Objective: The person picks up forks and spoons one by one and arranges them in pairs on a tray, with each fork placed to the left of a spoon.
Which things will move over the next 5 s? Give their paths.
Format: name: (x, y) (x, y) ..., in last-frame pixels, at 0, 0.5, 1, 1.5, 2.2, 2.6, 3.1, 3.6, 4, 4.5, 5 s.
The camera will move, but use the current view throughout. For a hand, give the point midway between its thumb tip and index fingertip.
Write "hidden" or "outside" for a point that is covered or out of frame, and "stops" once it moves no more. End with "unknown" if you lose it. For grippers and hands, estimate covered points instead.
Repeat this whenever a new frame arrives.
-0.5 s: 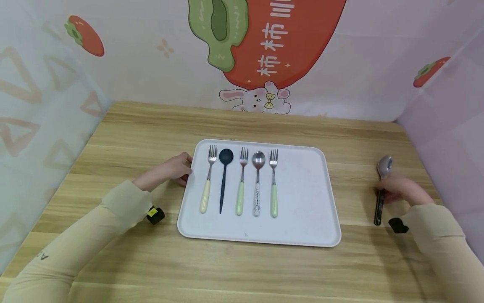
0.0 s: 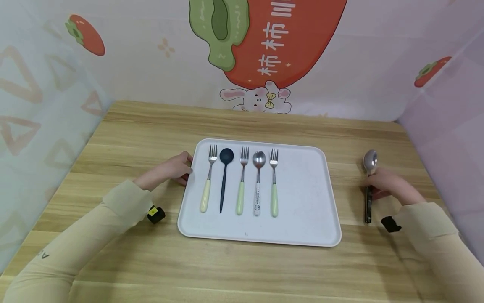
large metal spoon with black handle: hidden (350, 180) (330, 177) (312, 178) (297, 181) (293, 180) stops

